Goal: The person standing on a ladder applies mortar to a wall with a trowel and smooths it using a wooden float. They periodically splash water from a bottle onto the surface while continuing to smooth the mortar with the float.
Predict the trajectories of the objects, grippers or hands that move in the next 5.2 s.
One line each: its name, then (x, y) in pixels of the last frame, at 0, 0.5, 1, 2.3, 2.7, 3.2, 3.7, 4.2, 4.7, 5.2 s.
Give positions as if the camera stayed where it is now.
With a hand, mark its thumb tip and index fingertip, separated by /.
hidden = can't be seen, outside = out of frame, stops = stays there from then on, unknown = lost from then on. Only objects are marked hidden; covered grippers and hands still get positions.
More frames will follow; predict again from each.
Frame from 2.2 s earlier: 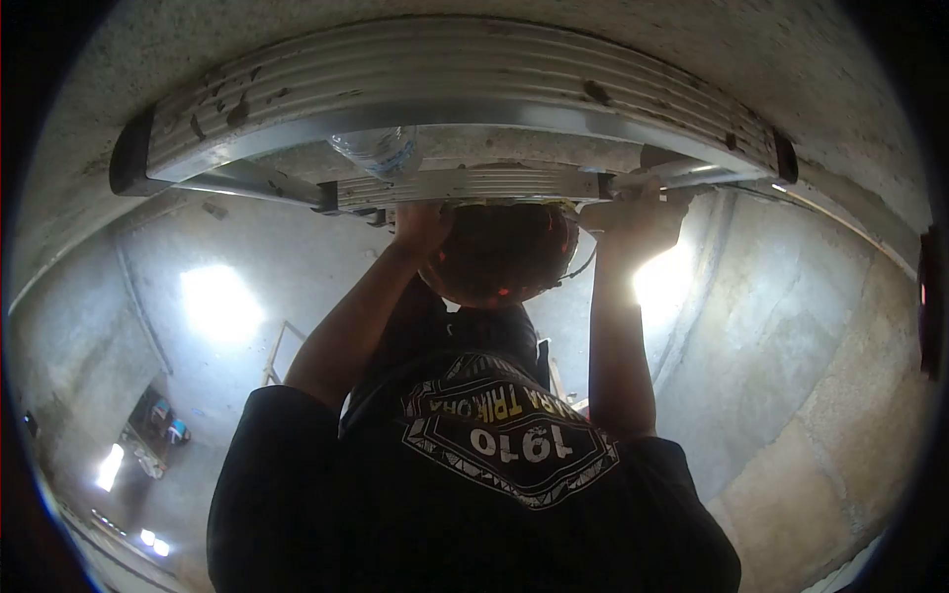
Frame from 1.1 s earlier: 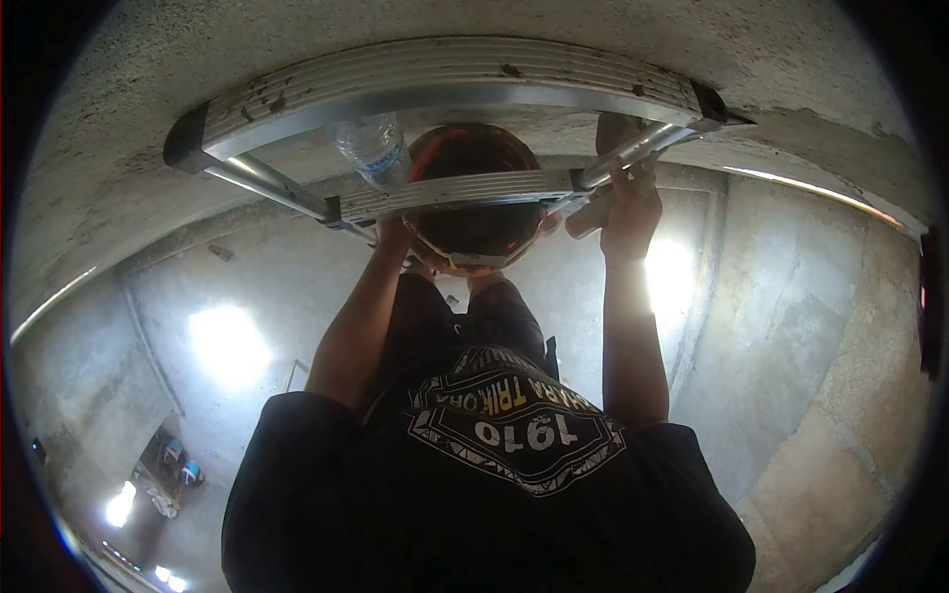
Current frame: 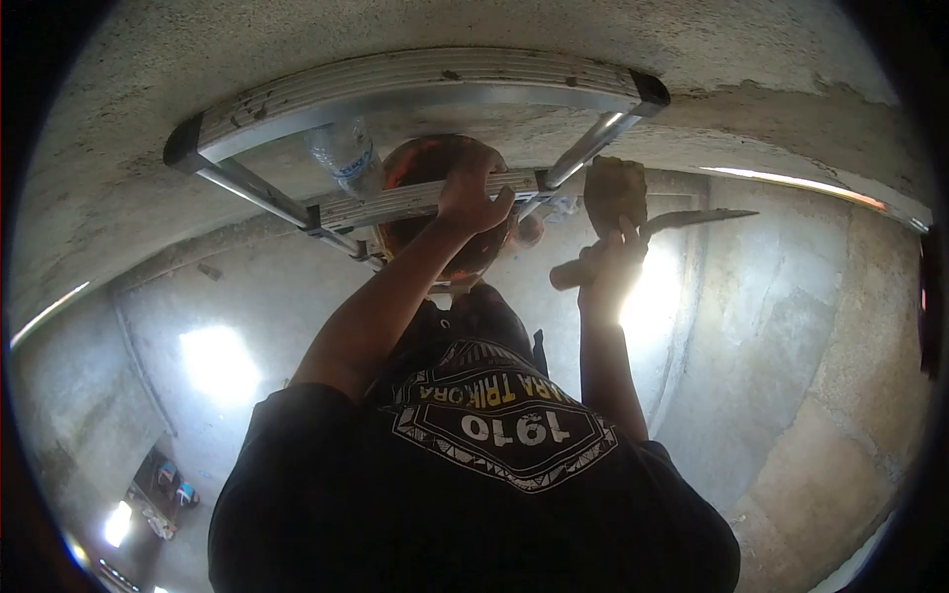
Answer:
wooden-handled trowel: (645, 237) (548, 219) (533, 276) hidden hidden hidden hidden hidden hidden hidden
crumpled brown paper pad: (615, 194) (523, 191) (521, 172) (509, 183) (516, 157) (533, 142) (530, 144) (512, 140) (508, 153) (556, 225)
left hand: (503, 185)/(497, 166) (521, 223)/(515, 168) (503, 186)/(503, 166) (507, 194)/(506, 159) (491, 187)/(489, 128) (488, 188)/(486, 128) (486, 185)/(479, 128) (487, 182)/(469, 121) (484, 183)/(463, 118) (481, 181)/(473, 121)
right hand: (608, 234)/(616, 219) (539, 234)/(549, 208) (567, 312)/(561, 301) (523, 201)/(519, 179) (532, 154)/(525, 148) (546, 146)/(560, 143) (542, 139)/(550, 133) (538, 134)/(534, 132) (541, 148)/(544, 145) (575, 231)/(577, 227)

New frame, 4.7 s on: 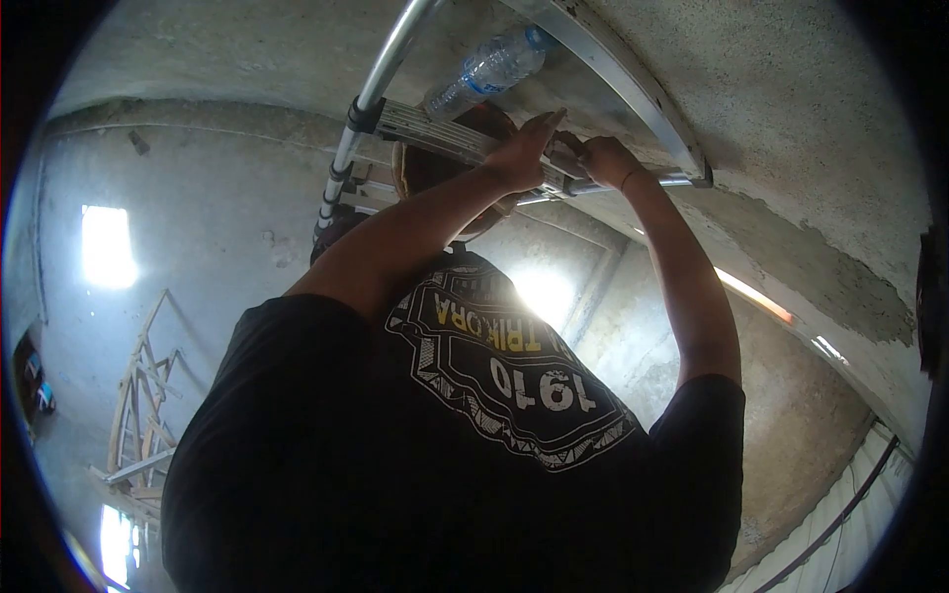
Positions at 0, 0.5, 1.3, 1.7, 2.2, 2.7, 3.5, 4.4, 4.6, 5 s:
crumpled brown paper pad: (565, 153) (582, 225) (574, 141) (556, 159) (611, 236) (635, 216) (667, 244) (733, 234) (725, 200) (733, 192)
left hand: (539, 165)/(561, 108) (537, 162)/(568, 115) (506, 176)/(514, 146) (505, 174)/(512, 144) (511, 184)/(515, 158) (519, 188)/(521, 155) stops
right hand: (587, 162)/(585, 161) (598, 236)/(597, 233) (588, 156)/(592, 160) (574, 165)/(582, 167) (607, 243)/(596, 235) (633, 216)/(630, 208) (669, 244)/(665, 233) (720, 220)/(736, 220) (715, 189)/(730, 188) (721, 186)/(731, 182)

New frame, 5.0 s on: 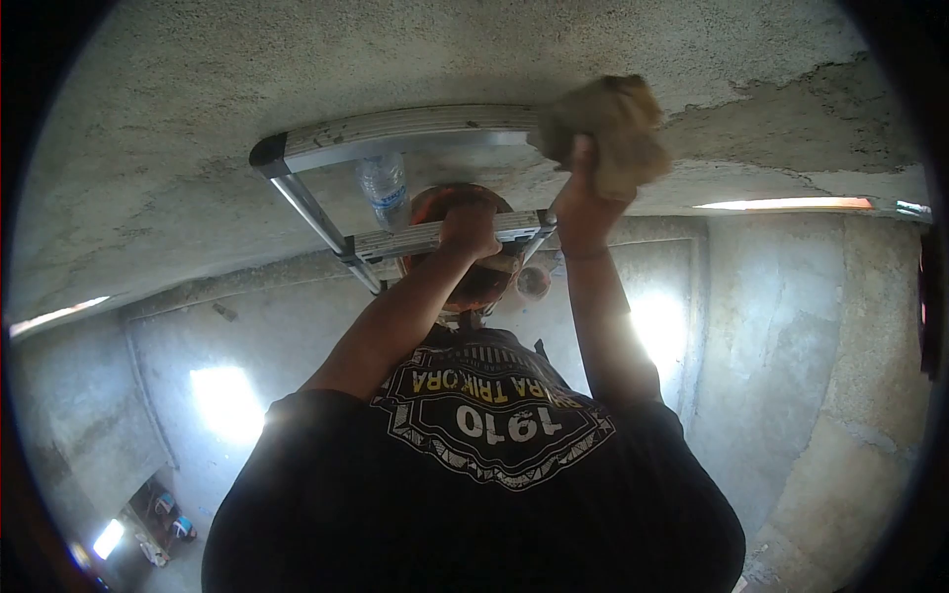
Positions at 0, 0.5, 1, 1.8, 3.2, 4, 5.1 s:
crumpled brown paper pad: (605, 133) (613, 126) (575, 114) (655, 175) (446, 279) (443, 301) (453, 279)
left hand: (496, 245)/(487, 218) (493, 245)/(486, 220) (490, 242)/(484, 223) (497, 246)/(490, 218) (485, 214)/(475, 207) (482, 211)/(469, 216) (477, 210)/(470, 210)
right hand: (585, 140)/(597, 126) (602, 138)/(608, 123) (575, 134)/(570, 119) (637, 208)/(649, 180) (460, 284)/(459, 279) (437, 269)/(436, 263) (472, 288)/(469, 282)

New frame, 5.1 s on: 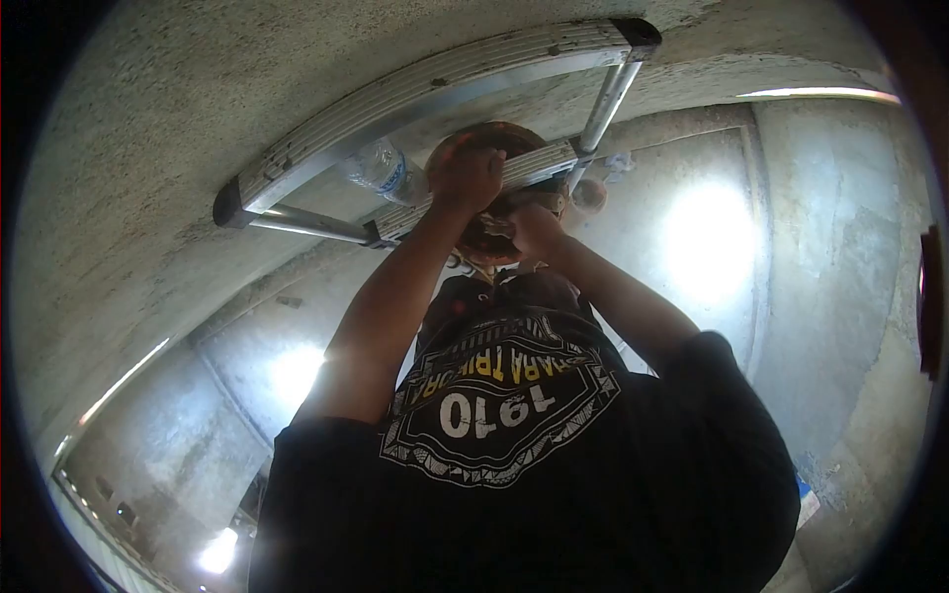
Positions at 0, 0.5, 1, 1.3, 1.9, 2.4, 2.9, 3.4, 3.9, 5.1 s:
crumpled brown paper pad: (497, 230) (613, 204) (671, 206) (749, 160) hidden hidden hidden hidden hidden hidden
right hand: (519, 236)/(515, 229) (617, 221)/(611, 183) (681, 219)/(675, 182) (761, 172)/(757, 141) unknown

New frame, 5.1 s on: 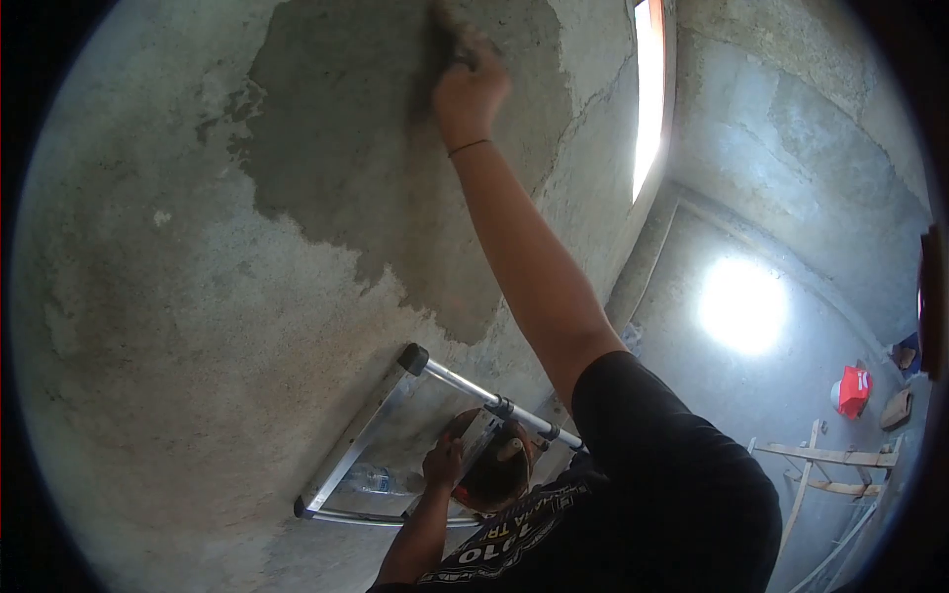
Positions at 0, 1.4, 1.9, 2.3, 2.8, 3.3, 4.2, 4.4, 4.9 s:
crumpled brown paper pad: (463, 37) (432, 87) (423, 87) (423, 44) (412, 66) hidden hidden hidden (628, 309)
clear plastic water bottle: (378, 480) (378, 480) (378, 480) (378, 480) (378, 480) (378, 480) (431, 427) (492, 364) (463, 303)
left hand: (458, 443)/(449, 439) (452, 367)/(444, 356) (455, 365)/(441, 354) (455, 359)/(439, 350) (480, 345)/(465, 338) (430, 460)/(405, 464) (454, 448)/(422, 420) (484, 391)/(472, 353) (478, 345)/(461, 312)
right hand: (465, 67)/(464, 39) (443, 121)/(438, 90) (436, 114)/(437, 88) (422, 81)/(417, 49) (423, 80)/(418, 54) (430, 52)/(427, 33) (387, 56)/(386, 48) (398, 44)/(398, 39) (625, 311)/(619, 294)

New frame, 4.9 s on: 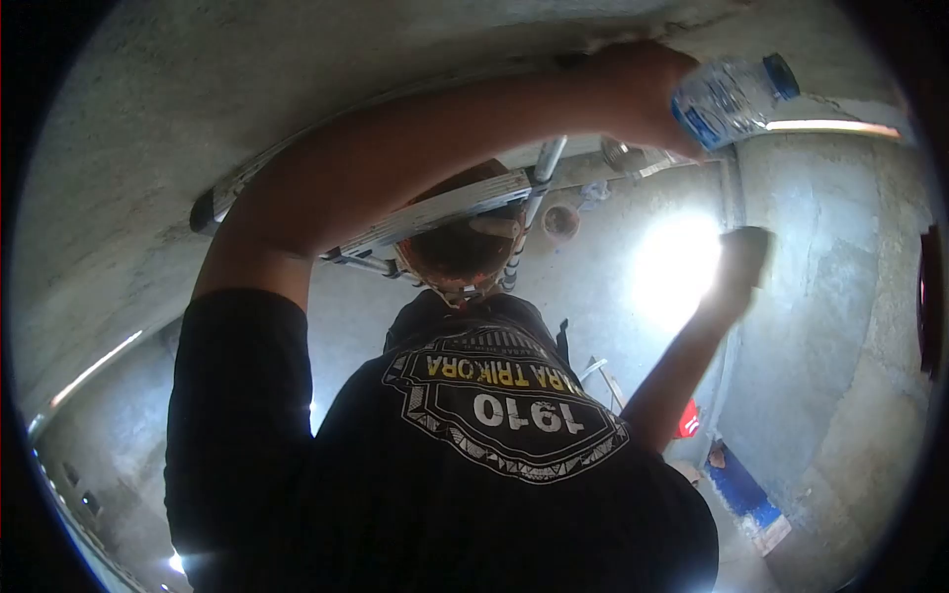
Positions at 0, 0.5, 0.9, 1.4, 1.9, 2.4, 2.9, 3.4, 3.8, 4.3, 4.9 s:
crumpled brown paper pad: (744, 255) (737, 221) hidden hidden hidden hidden hidden hidden hidden hidden hidden
clear plastic water bottle: (712, 107) (689, 119) (685, 129) (684, 130) (689, 129) (684, 133) stops
left hand: (680, 157)/(681, 101) (678, 172)/(699, 132) (678, 179)/(694, 136) (677, 177)/(691, 131) (682, 175)/(700, 128) (675, 173)/(692, 131) (677, 177)/(694, 137) (678, 175)/(695, 133) (672, 179)/(694, 130) (674, 178)/(691, 136) (672, 177)/(689, 135)
right hand: (744, 255)/(749, 236) (727, 216)/(739, 195) unknown

